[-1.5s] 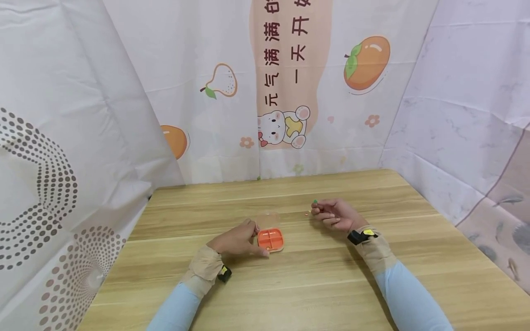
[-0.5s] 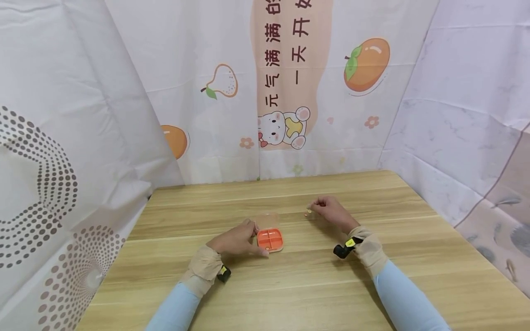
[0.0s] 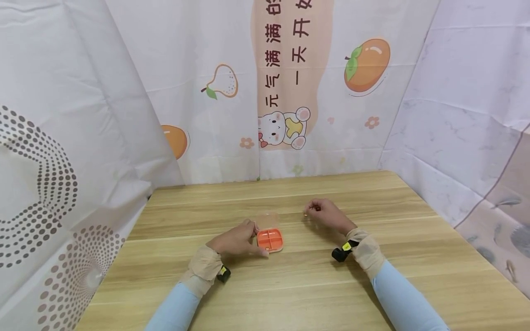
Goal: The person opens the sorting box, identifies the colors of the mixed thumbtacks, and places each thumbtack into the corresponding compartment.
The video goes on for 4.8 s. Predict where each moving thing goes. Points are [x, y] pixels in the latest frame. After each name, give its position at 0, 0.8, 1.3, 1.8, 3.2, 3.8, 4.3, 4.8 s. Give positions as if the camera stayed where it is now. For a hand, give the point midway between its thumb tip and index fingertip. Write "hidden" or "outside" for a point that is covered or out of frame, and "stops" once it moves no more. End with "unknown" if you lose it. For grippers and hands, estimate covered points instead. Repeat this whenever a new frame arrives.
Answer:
green thumbtack: [303, 213] [297, 218] [295, 219] [293, 220] [285, 226] hidden hidden hidden
right hand: [310, 212] [302, 217] [300, 220] [298, 221] [290, 228] [286, 230] [281, 232] [277, 233]

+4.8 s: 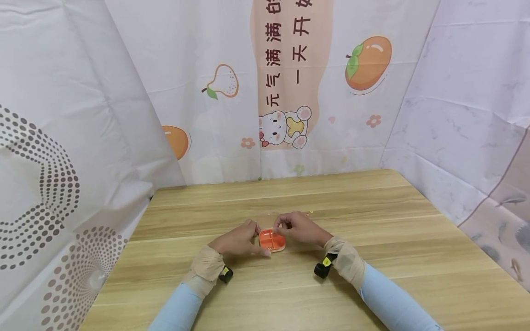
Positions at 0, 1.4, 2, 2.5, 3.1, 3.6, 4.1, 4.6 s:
right hand: [279, 233] [273, 237] [273, 237] [279, 234] [286, 230] [291, 226] [296, 223] [303, 218]

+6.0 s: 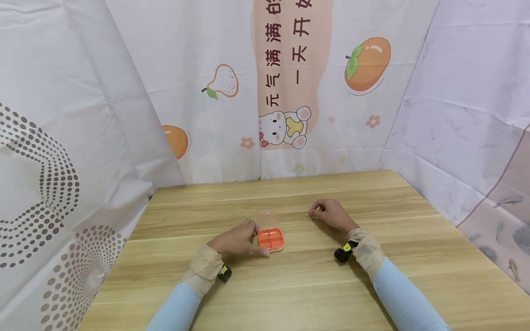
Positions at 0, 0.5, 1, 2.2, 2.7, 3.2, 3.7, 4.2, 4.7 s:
pink thumbtack: [307, 214] [307, 215] hidden [315, 199] [305, 207] [302, 211] [298, 216] [294, 219] [288, 223]
right hand: [314, 213] [312, 216] [313, 215] [323, 201] [312, 208] [308, 212] [304, 216] [299, 219] [292, 223]

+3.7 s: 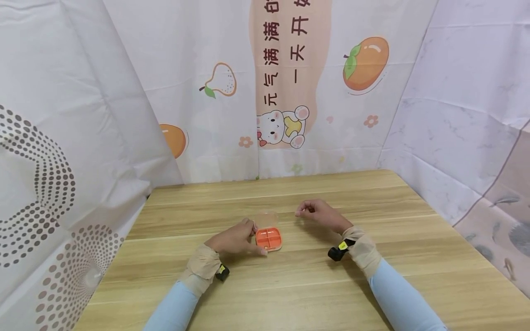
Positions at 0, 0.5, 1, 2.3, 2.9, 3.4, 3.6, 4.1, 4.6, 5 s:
pink thumbtack: [296, 215] [292, 218] [286, 222] [278, 227] [275, 230] hidden hidden hidden hidden hidden
right hand: [302, 216] [297, 219] [290, 222] [282, 230] [280, 232] [278, 233] [278, 234] [278, 235] stops

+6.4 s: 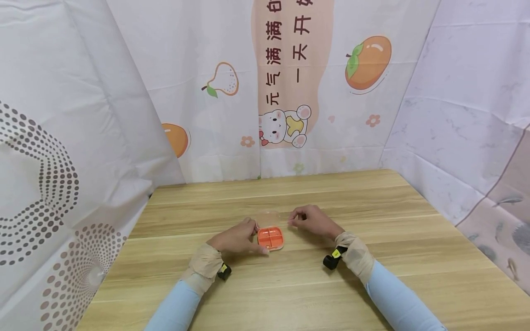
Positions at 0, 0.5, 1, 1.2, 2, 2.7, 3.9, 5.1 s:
yellow thumbtack: hidden hidden hidden hidden hidden [310, 210] [320, 196] [310, 208]
right hand: [294, 224] [300, 220] [304, 218] [306, 217] [315, 211] [315, 211] [327, 199] [315, 207]

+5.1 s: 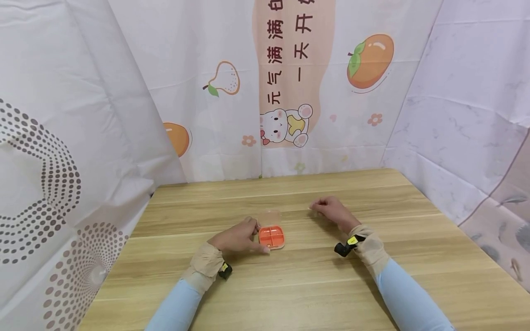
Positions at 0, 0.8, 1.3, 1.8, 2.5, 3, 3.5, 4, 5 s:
yellow thumbtack: [311, 208] [301, 217] [297, 220] [294, 222] [291, 225] [288, 228] [285, 230] [282, 233] [278, 238]
right hand: [316, 207] [306, 216] [303, 219] [300, 221] [296, 224] [292, 227] [291, 230] [287, 234] [284, 239]

